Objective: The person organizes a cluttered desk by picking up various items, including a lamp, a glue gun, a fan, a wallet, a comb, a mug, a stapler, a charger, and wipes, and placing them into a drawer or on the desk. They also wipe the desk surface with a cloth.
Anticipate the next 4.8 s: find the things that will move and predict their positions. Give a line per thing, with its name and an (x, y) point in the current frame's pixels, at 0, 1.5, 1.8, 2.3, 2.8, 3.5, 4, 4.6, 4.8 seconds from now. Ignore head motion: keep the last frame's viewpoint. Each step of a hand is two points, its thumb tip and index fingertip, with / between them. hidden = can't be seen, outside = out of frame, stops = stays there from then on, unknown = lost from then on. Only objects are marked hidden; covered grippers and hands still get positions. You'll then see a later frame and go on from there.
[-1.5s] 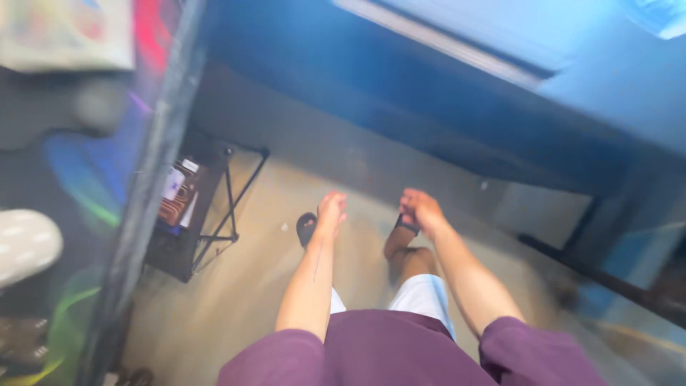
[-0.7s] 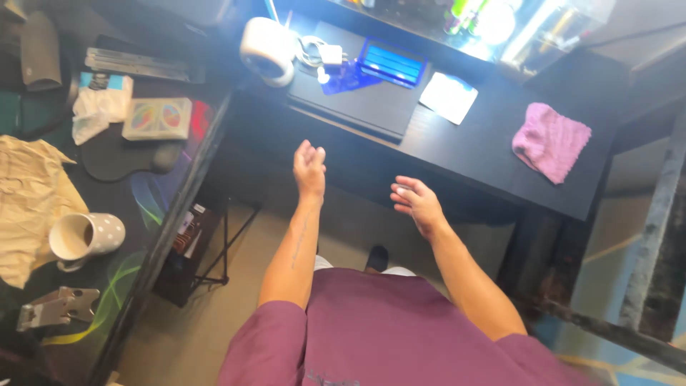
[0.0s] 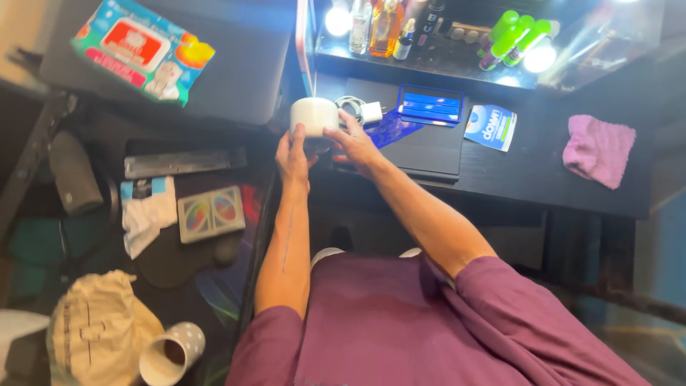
small white desk fan: (315, 122) (681, 71) (670, 66) (681, 59) (672, 70) stops
blue phone case frame: (430, 104) (430, 104) (430, 104) (430, 104) (430, 104) (425, 104) (431, 109) (453, 120) (454, 121)
left hand: (298, 126)/(298, 125) outside/(660, 77) outside/(641, 68) (672, 78)/(632, 75) (436, 124)/(430, 115) (377, 115)/(371, 93) (404, 132)/(398, 109) (404, 137)/(382, 123) (408, 136)/(378, 121)
right hand: (326, 130)/(336, 110) outside outside outside (499, 124)/(505, 104) (439, 128)/(450, 90) (446, 134)/(458, 126) (465, 152)/(481, 141) (468, 154)/(483, 147)

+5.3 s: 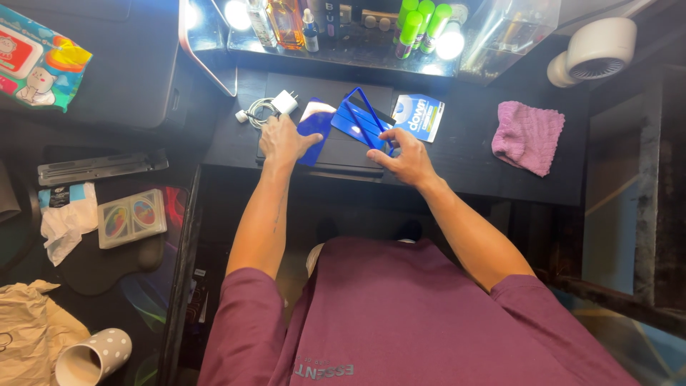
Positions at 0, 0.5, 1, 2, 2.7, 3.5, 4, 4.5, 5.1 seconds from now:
blue squeegee card with black edge: (361, 123) (361, 123) (361, 123) (361, 123) (361, 123) (367, 123) (387, 196) (348, 254) (385, 251)
translucent blue phone back panel: (314, 131) (320, 146) (333, 149) (330, 156) (391, 156) (446, 154) (446, 154) (446, 154) hidden
blue phone case frame: (368, 121) (336, 139) (335, 152) (331, 157) (395, 154) (447, 154) (447, 154) (447, 154) hidden
Downy sachet: (418, 117) (418, 117) (418, 117) (420, 133) (404, 151) (446, 143) (447, 154) (447, 154) hidden
left hand: (322, 135)/(285, 127) (319, 144)/(314, 134) (329, 146)/(326, 141) (324, 152)/(322, 140) (373, 147)/(381, 140) (393, 143)/(350, 100) (412, 229)/(382, 182) (342, 255)/(344, 251) (383, 251)/(383, 248)
right hand: (369, 156)/(383, 141) (352, 151)/(346, 127) (365, 152)/(354, 140) (424, 143)/(435, 120) (400, 154)/(403, 144) (458, 144)/(478, 122) (403, 199)/(398, 185) (359, 261)/(360, 250) (404, 252)/(399, 249)

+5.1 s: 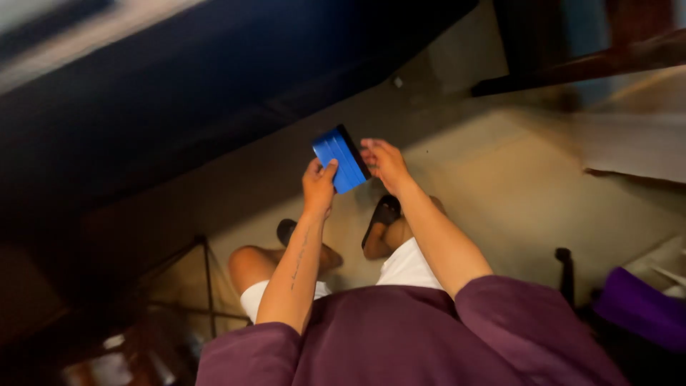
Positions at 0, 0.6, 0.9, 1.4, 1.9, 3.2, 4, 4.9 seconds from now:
blue squeegee card with black edge: (342, 159) (421, 135) (437, 123) (443, 129) (457, 102) hidden hidden hidden
black drawer, mostly empty: hidden (494, 85) (513, 89) (518, 109) (518, 109) (500, 38) hidden hidden
left hand: (335, 161)/(335, 157) (406, 131)/(408, 124) (417, 138)/(421, 106) (431, 142)/(426, 118) (414, 125)/(409, 98) outside/(394, 6) (183, 190)/(230, 166) outside
right hand: (369, 144)/(362, 143) (498, 71)/(489, 67) (476, 131)/(464, 127) (497, 193)/(544, 193) (484, 94)/(489, 66) (663, 26)/outside (343, 116)/(339, 119) outside

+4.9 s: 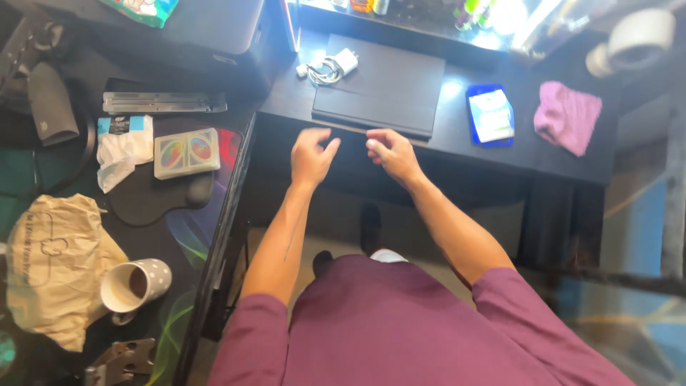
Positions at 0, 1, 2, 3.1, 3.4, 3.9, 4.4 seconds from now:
white charger with coiled cable: (333, 68) (356, 62) (312, 201) (323, 211) (328, 212) (344, 198) (373, 191)
left hand: (337, 141)/(328, 132) (352, 76)/(347, 73) (306, 206)/(313, 211) (316, 212)/(321, 219) (320, 212)/(326, 218) (338, 200)/(342, 202) (367, 196)/(369, 201)
right hand: (370, 141)/(368, 134) (387, 91)/(384, 84) (353, 177)/(343, 178) (340, 225)/(334, 226) (338, 223)/(331, 224) (350, 200)/(348, 194) (374, 195)/(377, 186)

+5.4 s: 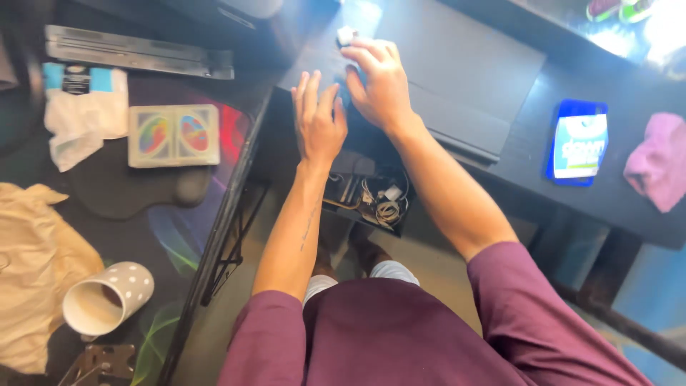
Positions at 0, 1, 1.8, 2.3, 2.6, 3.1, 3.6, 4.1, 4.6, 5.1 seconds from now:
small white adapter plug: (346, 36) (349, 186) hidden hidden hidden hidden hidden hidden hidden hidden
black drawer with cables and yellow tray: (367, 199) (367, 199) (367, 199) (363, 181) (368, 165) hidden hidden hidden hidden hidden
left hand: (338, 101)/(336, 85) (323, 202)/(317, 185) (319, 214)/(314, 205) (337, 196)/(336, 192) (347, 157)/(348, 157) (360, 155)/(364, 154) (412, 185)/(414, 176) (325, 203)/(325, 189) (185, 93)/(185, 79) outside
right hand: (352, 69)/(346, 51) (346, 189)/(350, 177) (357, 209)/(351, 209) (408, 222)/(406, 217) (421, 190)/(418, 186) (427, 181)/(423, 177) (496, 211)/(495, 200) (428, 188)/(421, 172) (277, 74)/(273, 38) outside

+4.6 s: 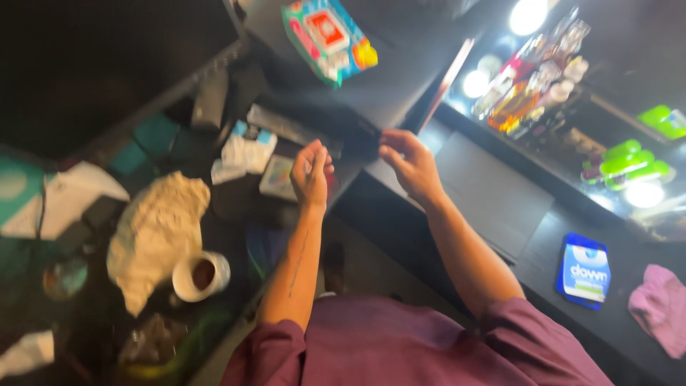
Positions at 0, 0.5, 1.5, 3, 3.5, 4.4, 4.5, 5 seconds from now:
colorful wet wipes pack: (328, 38) (330, 44) (421, 238) (505, 367) (482, 361) outside outside outside
black drawer with plastic packets: hidden hidden hidden (555, 365) (554, 362) outside outside outside
left hand: (322, 149)/(321, 144) (317, 54)/(311, 70) (405, 233)/(405, 211) (501, 359)/(500, 351) (482, 356)/(480, 344) (510, 381)/(506, 372) (514, 381)/(508, 377) (508, 365)/(512, 355)
right hand: (383, 150)/(384, 134) (358, 45)/(374, 46) (493, 294)/(497, 292) outside/(558, 382) outside/(560, 371) outside outside outside

